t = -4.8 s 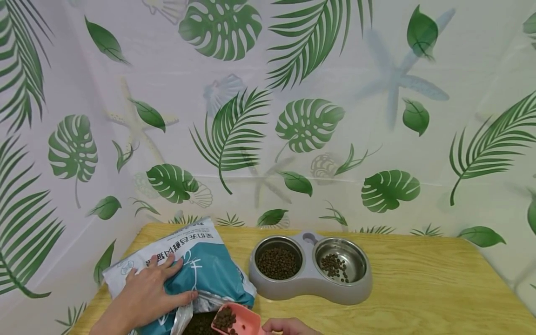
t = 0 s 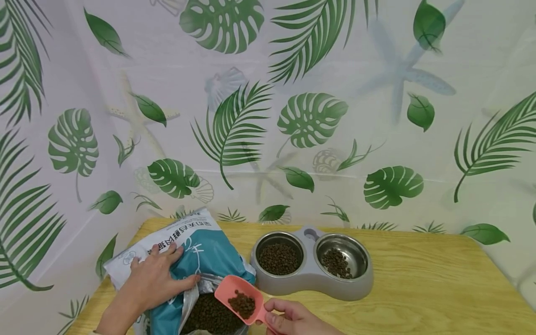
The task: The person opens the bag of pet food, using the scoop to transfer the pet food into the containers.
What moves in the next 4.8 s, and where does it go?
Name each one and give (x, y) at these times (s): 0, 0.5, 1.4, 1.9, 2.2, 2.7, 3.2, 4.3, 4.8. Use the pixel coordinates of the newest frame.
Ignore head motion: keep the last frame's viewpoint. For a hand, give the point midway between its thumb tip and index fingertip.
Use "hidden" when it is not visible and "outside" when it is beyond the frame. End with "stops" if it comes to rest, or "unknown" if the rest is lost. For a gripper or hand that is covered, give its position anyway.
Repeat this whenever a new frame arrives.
pink plastic scoop: (242, 301) (296, 260) (355, 253) (357, 250) (344, 250) (290, 292) (251, 321) hidden hidden
right hand: (272, 307) (316, 268) (365, 255) (367, 254) (356, 257) (319, 296) (284, 318) unknown

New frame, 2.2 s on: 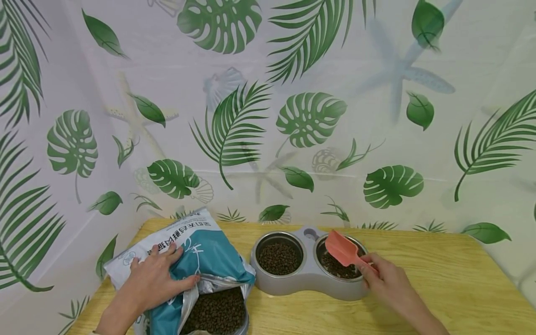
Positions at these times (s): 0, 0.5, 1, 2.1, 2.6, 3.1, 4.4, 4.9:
pink plastic scoop: (344, 249) (290, 292) (251, 321) hidden hidden hidden (342, 252) (354, 255)
right hand: (356, 257) (319, 295) (284, 318) unknown

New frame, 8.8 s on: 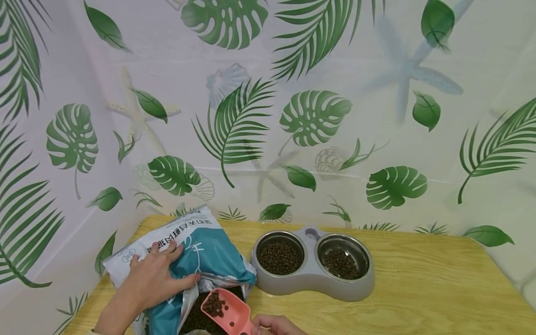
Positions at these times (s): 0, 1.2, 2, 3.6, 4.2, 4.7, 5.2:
pink plastic scoop: hidden (352, 253) (359, 253) hidden hidden (233, 316) (245, 305)

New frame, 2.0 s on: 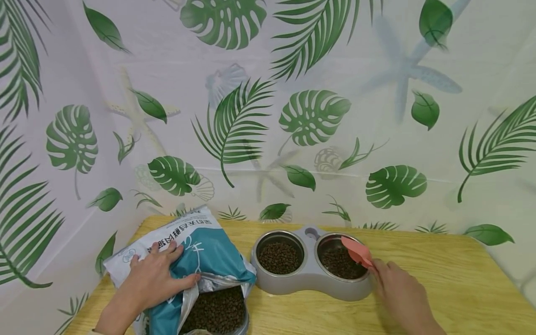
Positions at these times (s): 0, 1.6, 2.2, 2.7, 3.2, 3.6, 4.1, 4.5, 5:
pink plastic scoop: (358, 252) hidden hidden (233, 315) (245, 305) (303, 264) (350, 253) (350, 257) (359, 254)

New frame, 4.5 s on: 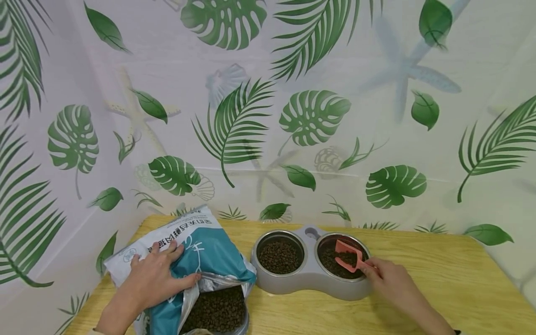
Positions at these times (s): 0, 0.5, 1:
pink plastic scoop: (350, 257) (359, 253) (355, 245)

